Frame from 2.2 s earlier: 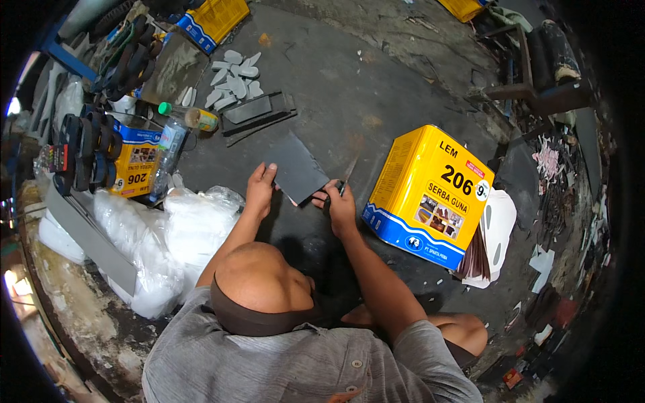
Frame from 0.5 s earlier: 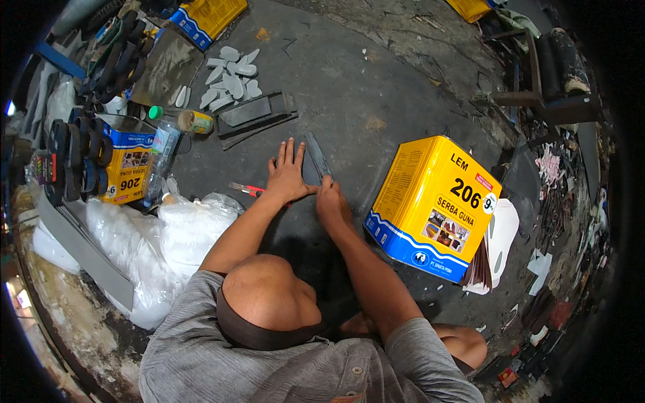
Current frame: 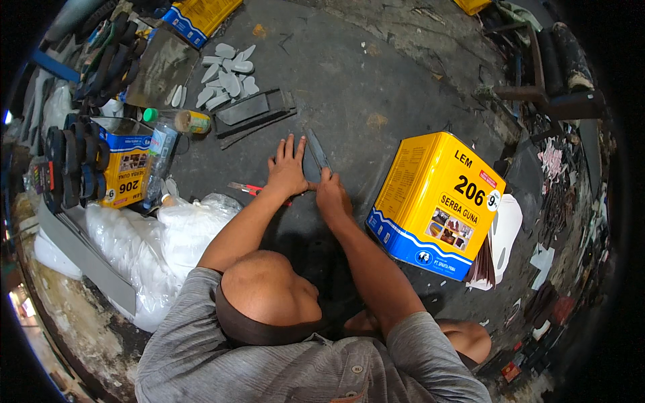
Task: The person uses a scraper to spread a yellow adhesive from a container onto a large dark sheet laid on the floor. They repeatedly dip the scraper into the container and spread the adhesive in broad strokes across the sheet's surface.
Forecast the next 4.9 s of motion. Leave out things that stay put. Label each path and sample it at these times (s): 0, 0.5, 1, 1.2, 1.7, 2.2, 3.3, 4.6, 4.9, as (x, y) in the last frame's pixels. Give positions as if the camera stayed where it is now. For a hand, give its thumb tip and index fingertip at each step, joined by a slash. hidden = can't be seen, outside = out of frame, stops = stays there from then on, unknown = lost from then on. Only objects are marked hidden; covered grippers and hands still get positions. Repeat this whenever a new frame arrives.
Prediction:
small dark rubber scraper: (309, 161) (310, 160) (311, 161) (310, 160) (311, 159) (314, 160) (314, 163) (300, 177) (300, 181)
long knife with black handle: (321, 158) (318, 159) (316, 157) (317, 155) (324, 167) (331, 185) (338, 209) (363, 155) (369, 138)
left hand: (316, 189)/(301, 138) (314, 186)/(301, 138) (310, 186)/(300, 138) (311, 185)/(301, 138) (316, 190)/(301, 136) (318, 191)/(302, 136) (317, 194)/(300, 139) (297, 179)/(296, 164) (286, 171)/(289, 165)
right hand: (322, 185)/(326, 177) (321, 183)/(326, 176) (317, 182)/(323, 176) (316, 181)/(324, 175) (326, 189)/(330, 184) (335, 207)/(340, 193) (346, 235)/(351, 228) (332, 188)/(340, 182) (331, 171)/(346, 166)

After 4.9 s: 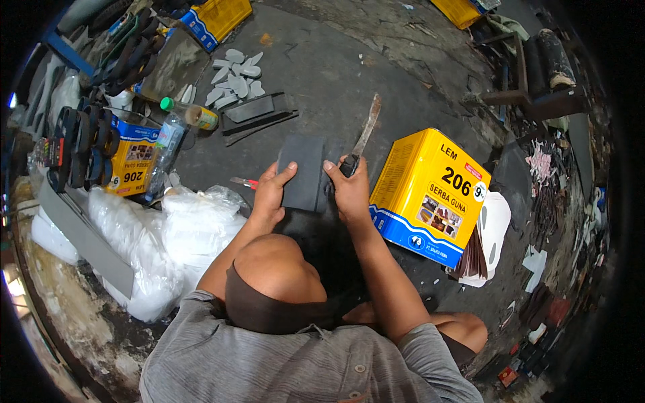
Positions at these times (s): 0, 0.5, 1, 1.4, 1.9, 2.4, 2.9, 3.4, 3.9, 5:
small dark rubber scraper: (300, 173) (297, 189) (262, 142) (277, 151) (280, 162) (278, 177) (274, 151) (536, 220) (517, 211) (518, 266)
long knife with black handle: (364, 136) (345, 128) (314, 172) (315, 160) (321, 169) (308, 148) (302, 136) (339, 136) stops
thin dark rubber offcut strip: (329, 173) (341, 168) (354, 162) (354, 162) (354, 162) (354, 162) (354, 162) (354, 162) hidden hidden
glue-stained dark square mat: (514, 178) (514, 178) (514, 178) (514, 178) (514, 178) (514, 178) (514, 178) (514, 178) (514, 178) (524, 228)
left hand: (288, 163)/(291, 160) (285, 174)/(295, 160) (276, 144)/(270, 143) (293, 154)/(290, 151) (276, 146)/(281, 142) (290, 168)/(294, 156) (266, 161)/(270, 147) (403, 176)/(431, 141) (488, 235)/(493, 217) (490, 165)/(492, 153)
right hand: (329, 164)/(343, 160) (332, 168)/(343, 163) (320, 200)/(325, 189) (323, 186)/(328, 179) (331, 199)/(334, 194) (317, 181)/(320, 171) (309, 157)/(318, 148) (536, 232)/(540, 219) (522, 220)/(516, 216) (520, 278)/(515, 272)

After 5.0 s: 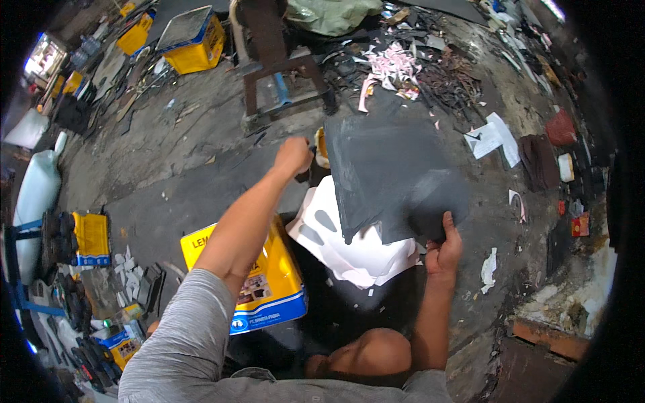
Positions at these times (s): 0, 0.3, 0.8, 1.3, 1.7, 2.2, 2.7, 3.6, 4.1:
small dark rubber scraper: (436, 205) (380, 200) (405, 145) (390, 142) (418, 113) hidden hidden (565, 87) outside
glue-stained dark square mat: (383, 176) (295, 209) (241, 244) (241, 244) (241, 244) (241, 244) (241, 244) hidden hidden
small glossy black used scraper: (302, 171) (170, 144) (240, 272) (241, 272) (243, 269) (229, 275) (229, 275) hidden hidden
oval tub of yellow adhesive: (321, 147) (321, 147) (321, 147) (343, 140) (345, 75) hidden hidden hidden hidden
left hand: (310, 154)/(304, 140) (166, 128)/(154, 123) (227, 266)/(210, 246) (235, 265)/(211, 248) (234, 260)/(217, 245) unknown
right hand: (450, 215)/(442, 211) (382, 217)/(376, 202) (410, 147)/(419, 139) (378, 149)/(383, 154) (411, 131)/(413, 137) unknown

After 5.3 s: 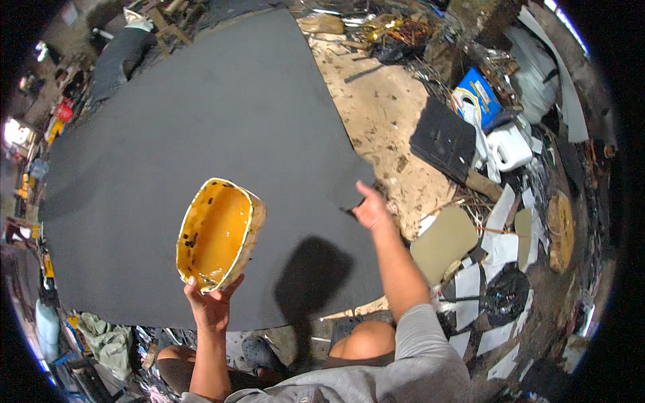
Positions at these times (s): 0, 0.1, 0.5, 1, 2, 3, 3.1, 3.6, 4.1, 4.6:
small dark rubber scraper: (355, 183) (353, 197) (367, 230) (353, 363) (273, 188) (291, 130) (289, 126) (289, 114) (288, 113) (289, 87)
oval tub of yellow adhesive: (220, 236) (220, 235) (178, 221) (138, 55) (265, 56) (273, 88) (272, 86) (270, 77) (268, 55) (243, 62)
left hand: (191, 277)/(203, 253) (191, 278)/(203, 253) (109, 256)/(143, 233) (67, 43)/(109, 48) (236, 33)/(262, 31) (248, 74)/(272, 58) (246, 73)/(270, 57) (245, 64)/(262, 53) (236, 45)/(254, 53) (221, 57)/(226, 62)
right hand: (365, 182)/(361, 182) (349, 189)/(350, 191) (371, 223)/(373, 224) (354, 348)/(364, 350) (266, 189)/(282, 197) (281, 141)/(296, 138) (280, 136)/(294, 132) (279, 125)/(292, 118) (281, 127)/(293, 118) (290, 89)/(296, 80)

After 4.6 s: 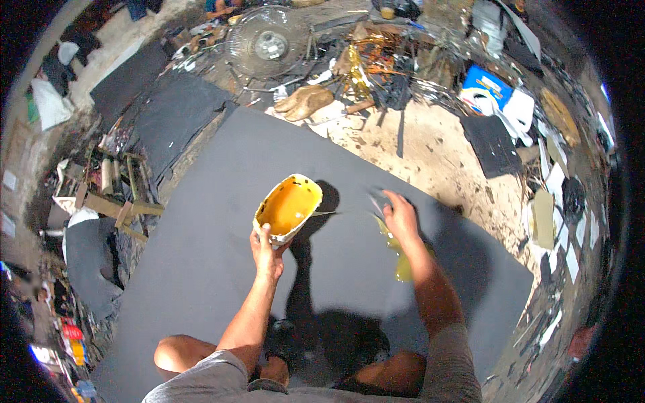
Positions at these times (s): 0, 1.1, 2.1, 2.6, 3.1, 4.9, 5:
small dark rubber scraper: (379, 207) (375, 209) (398, 392) outside outside outside outside
oval tub of yellow adhesive: (288, 209) (279, 192) (275, 229) stops
left hand: (266, 224)/(263, 221) (254, 212)/(261, 207) (327, 148)/(302, 145) (434, 197)/(423, 169) (444, 249)/(459, 222) (441, 255)/(456, 228) (441, 255)/(456, 228)
right hand: (383, 208)/(380, 194) (391, 218)/(375, 205) (393, 402)/(392, 393) outside outside outside outside

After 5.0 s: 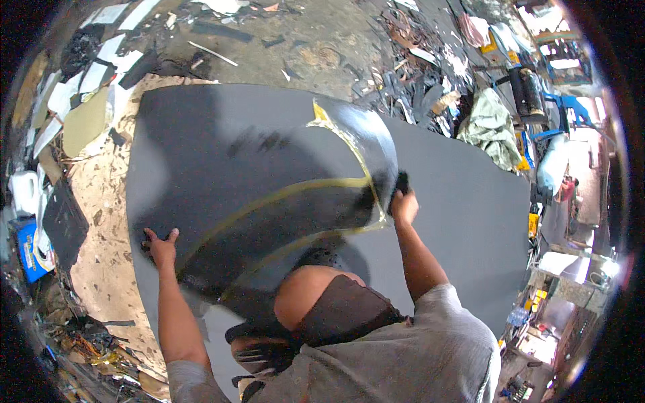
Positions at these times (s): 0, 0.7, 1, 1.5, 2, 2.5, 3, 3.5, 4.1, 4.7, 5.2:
small dark rubber scraper: (401, 185) (274, 97) (330, 119) (212, 96) (285, 109) (145, 95) (146, 100) (147, 124) (135, 218) (186, 105) (358, 176)
left hand: (176, 230)/(146, 225) (168, 251)/(141, 237) (171, 252)/(144, 240) (175, 251)/(147, 240) (176, 250)/(147, 240) (178, 250)/(150, 240) (180, 249)/(152, 239) (180, 246)/(151, 237) (180, 245)/(154, 233) (177, 245)/(149, 236) (166, 242)/(141, 232)
right hand: (398, 186)/(401, 192) (286, 88)/(288, 94) (335, 128)/(340, 129) (221, 82)/(224, 87) (286, 112)/(295, 116) (147, 92)/(153, 92) (151, 97)/(158, 93) (151, 125)/(152, 123) (137, 200)/(138, 194) (199, 109)/(190, 116) (370, 179)/(374, 178)

